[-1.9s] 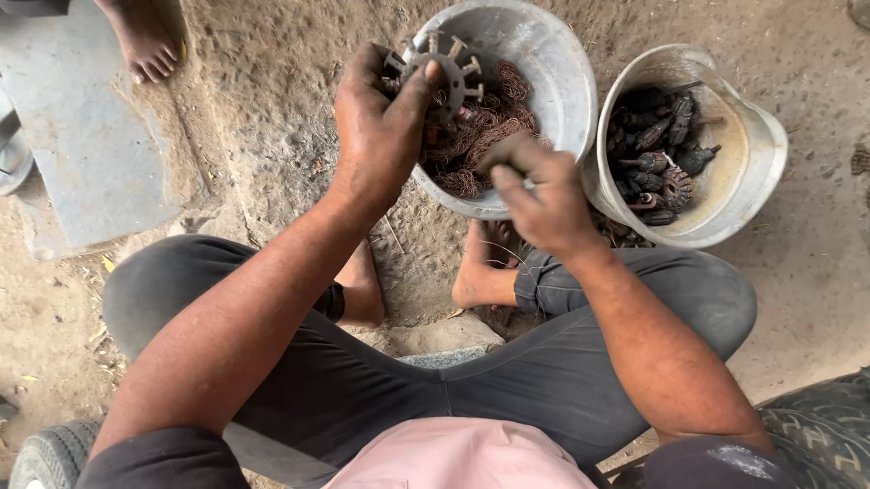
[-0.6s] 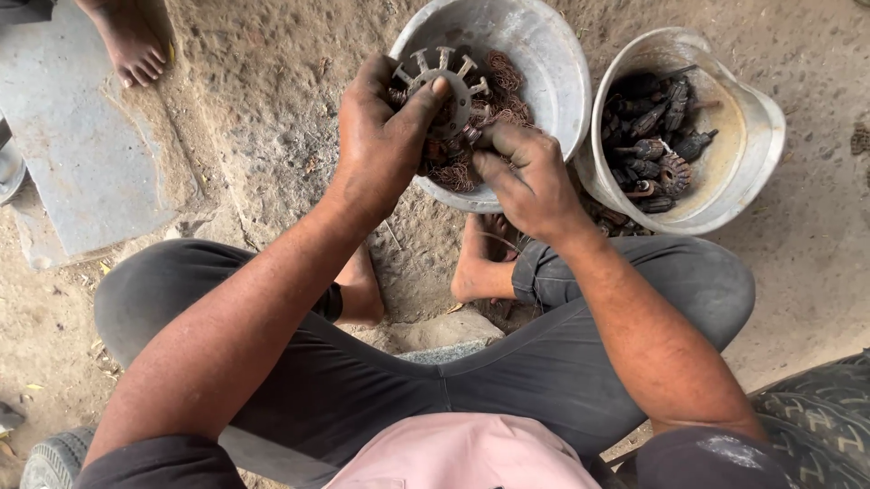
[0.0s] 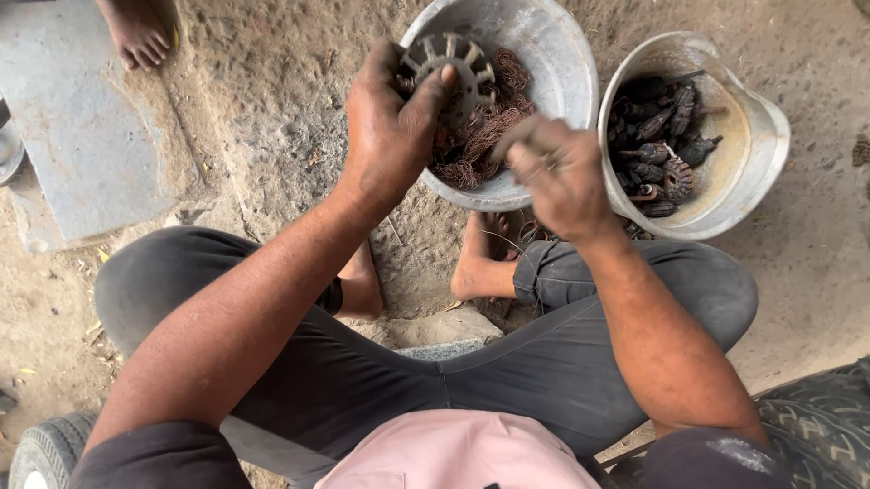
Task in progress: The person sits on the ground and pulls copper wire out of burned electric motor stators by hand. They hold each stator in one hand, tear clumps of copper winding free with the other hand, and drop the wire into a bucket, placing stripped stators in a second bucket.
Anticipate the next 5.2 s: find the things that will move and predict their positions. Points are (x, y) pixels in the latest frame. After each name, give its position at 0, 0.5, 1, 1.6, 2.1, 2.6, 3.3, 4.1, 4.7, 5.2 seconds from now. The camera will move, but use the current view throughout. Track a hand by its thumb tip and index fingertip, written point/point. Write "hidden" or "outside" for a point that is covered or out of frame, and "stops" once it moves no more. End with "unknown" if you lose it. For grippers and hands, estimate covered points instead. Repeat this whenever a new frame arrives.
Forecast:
thin copper wire strand: (500, 153) (504, 123) (486, 167) (484, 156) (507, 124) (487, 155) (486, 144) (506, 130) (495, 139) (493, 151)
left hand: (442, 70)/(423, 60) (450, 81)/(434, 69) (434, 63)/(415, 63) (442, 74)/(423, 67) (441, 73)/(426, 70) (443, 78)/(425, 68) (449, 85)/(434, 77) (447, 76)/(430, 73) (453, 82)/(437, 70) (444, 70)/(425, 66)
right hand: (514, 138)/(500, 148) (502, 135)/(495, 144) (503, 154)/(498, 156) (504, 137)/(498, 147) (505, 135)/(505, 133) (504, 138)/(500, 145) (496, 141)/(499, 131) (502, 144)/(501, 134) (493, 148)/(482, 149) (506, 135)/(499, 143)

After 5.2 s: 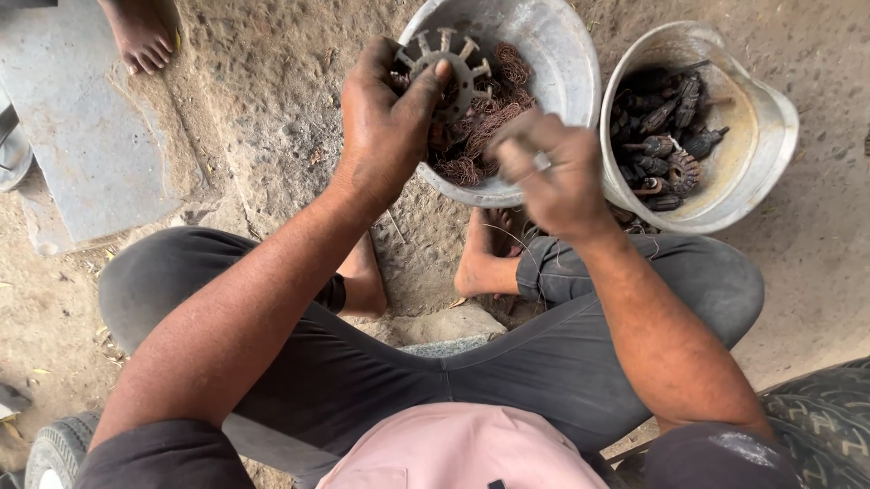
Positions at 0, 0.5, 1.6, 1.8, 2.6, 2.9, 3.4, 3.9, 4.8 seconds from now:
spoked metal stator: (443, 76) (448, 90) (423, 60) (444, 81) (428, 72) (456, 98) (442, 83) (449, 91) (450, 86)
thin copper wire strand: (492, 145) (507, 110) (487, 166) (486, 140) (479, 158) (499, 137) (494, 145) (496, 130) (496, 144)
left hand: (440, 64)/(422, 61) (447, 81)/(428, 71) (423, 45)/(402, 47) (439, 68)/(418, 63) (428, 65)/(409, 61) (454, 84)/(435, 72) (442, 70)/(423, 67) (444, 82)/(426, 71) (448, 77)/(427, 66)
right hand: (505, 128)/(498, 137) (507, 122)/(499, 126) (496, 158)/(499, 158) (483, 147)/(486, 125) (492, 146)/(484, 153) (490, 141)/(498, 114) (501, 142)/(500, 146) (494, 134)/(497, 129) (507, 138)/(498, 153)

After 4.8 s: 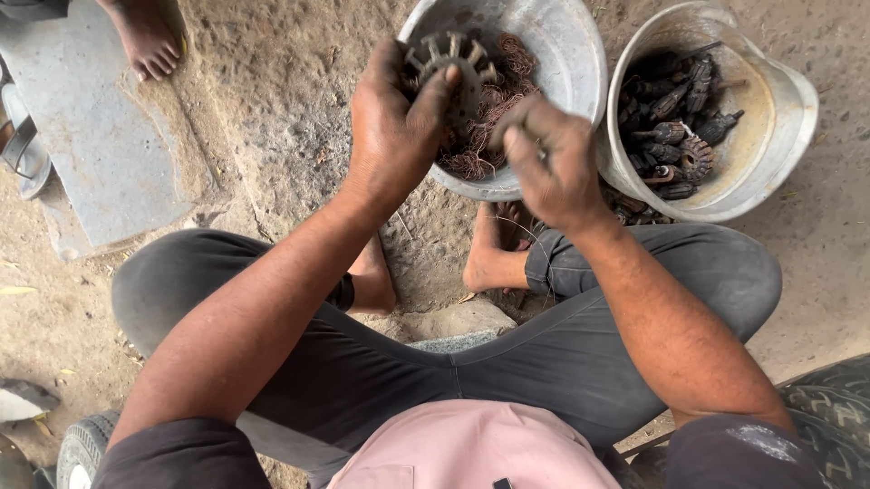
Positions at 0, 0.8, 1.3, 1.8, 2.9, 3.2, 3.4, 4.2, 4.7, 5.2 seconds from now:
spoked metal stator: (450, 79) (409, 34) (379, 8) (376, 12) (399, 25) (362, 11) (399, 24) (426, 28) (460, 41) (434, 22)
thin copper wire strand: (499, 136) (489, 148) (527, 102) (500, 117) (544, 106) (552, 151) (546, 108) (499, 148) (494, 117) (513, 113)
left hand: (447, 69)/(425, 59) (402, 24)/(384, 18) outside (382, 7)/outside (396, 15)/outside outside (397, 14)/outside (434, 8)/(417, 0) (447, 26)/(430, 8) (446, 0)/outside
right hand: (509, 129)/(501, 145) (496, 150)/(491, 163) (527, 120)/(514, 127) (507, 134)/(505, 116) (534, 119)/(519, 124) (545, 152)/(529, 156) (561, 104)/(557, 94) (518, 133)/(506, 138) (501, 126)/(492, 106) (521, 112)/(510, 111)

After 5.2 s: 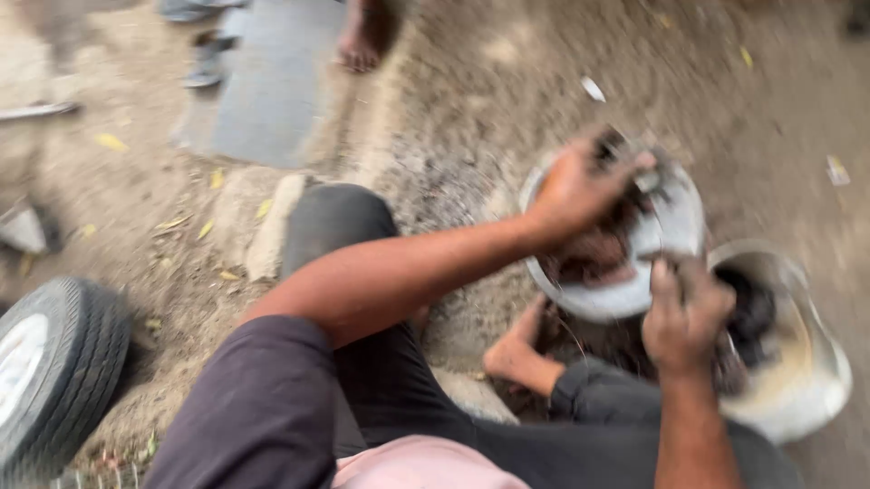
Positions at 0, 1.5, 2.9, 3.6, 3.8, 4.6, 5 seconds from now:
spoked metal stator: (629, 168) (631, 192) (632, 171) (627, 182) (629, 179) (628, 174) (625, 153)
thin copper wire strand: (648, 258) (642, 252) (607, 265) (612, 257) (612, 251) (620, 260) (658, 267)
left hand: (654, 163)/(629, 142) (636, 188)/(626, 168) (637, 163)/(626, 159) (640, 171)/(623, 162) (631, 173)/(619, 169) (637, 171)/(617, 161) (638, 149)/(615, 140)
right hand: (657, 261)/(645, 256) (642, 266)/(643, 252) (634, 270)/(616, 266) (629, 259)/(619, 250) (623, 261)/(610, 253) (642, 262)/(625, 256) (669, 274)/(651, 267)

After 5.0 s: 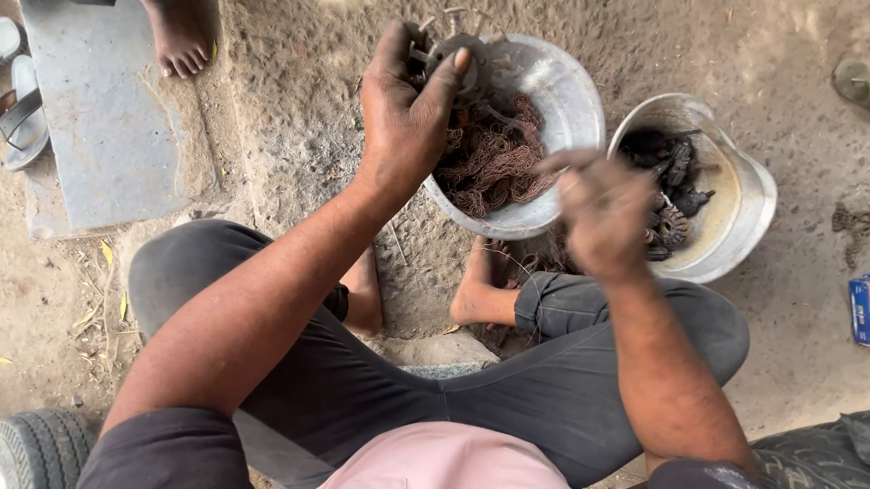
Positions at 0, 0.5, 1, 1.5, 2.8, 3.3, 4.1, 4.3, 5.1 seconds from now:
spoked metal stator: (455, 62) (474, 96) (454, 72) (477, 102) (462, 94) (458, 79) (473, 89) (460, 73) (471, 90)
thin copper wire strand: (546, 167) (494, 171) (499, 202) (517, 158) (482, 188) (556, 166) (546, 139) (490, 197) (541, 153)
left hand: (464, 53)/(440, 51) (473, 84)/(463, 80) (460, 58)/(444, 54) (477, 93)/(466, 87) (465, 83)/(448, 78) (462, 64)/(446, 61) (471, 80)/(459, 75) (466, 58)/(450, 57) (473, 79)/(459, 78)
right hand: (559, 170)/(540, 170) (493, 188)/(485, 173) (531, 192)/(514, 197) (517, 173)/(519, 157) (499, 186)/(488, 185) (556, 169)/(541, 178) (548, 160)/(531, 151) (504, 191)/(491, 190) (541, 157)/(521, 153)

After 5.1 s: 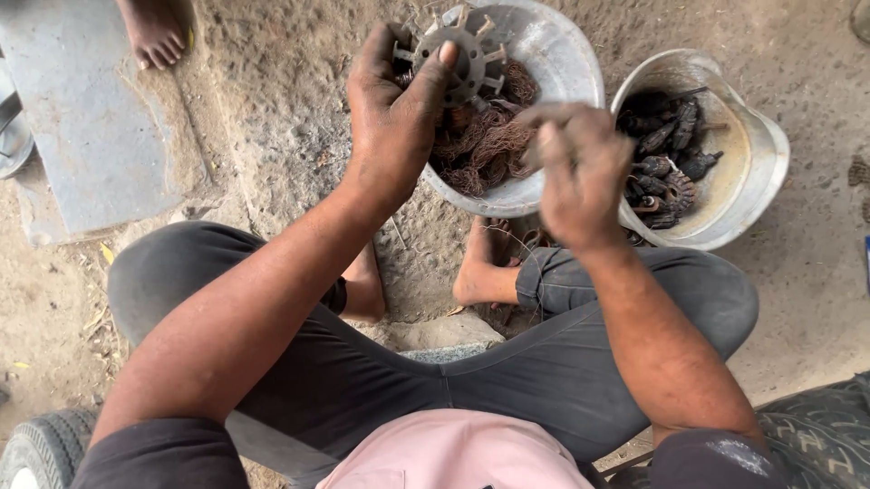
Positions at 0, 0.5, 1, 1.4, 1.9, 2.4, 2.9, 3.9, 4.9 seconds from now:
spoked metal stator: (450, 60) (453, 62) (445, 64) (457, 65) (452, 63) (456, 63) (472, 71) (456, 64) (476, 67)
thin copper wire strand: (530, 124) (520, 137) (505, 141) (527, 147) (475, 179) (498, 135) (487, 153) (549, 138) (505, 136)
left hand: (451, 48)/(436, 48) (446, 55)/(439, 52) (449, 57)/(431, 55) (456, 53)/(442, 43) (452, 46)/(442, 33) (456, 56)/(448, 44) (465, 62)/(454, 52) (457, 53)/(444, 34) (472, 57)/(465, 41)
right hand: (531, 128)/(509, 126) (539, 135)/(520, 133) (511, 139)/(498, 136) (524, 148)/(508, 155) (494, 168)/(483, 180) (492, 160)/(495, 133) (505, 156)/(494, 164) (559, 144)/(545, 151) (516, 142)/(502, 143)

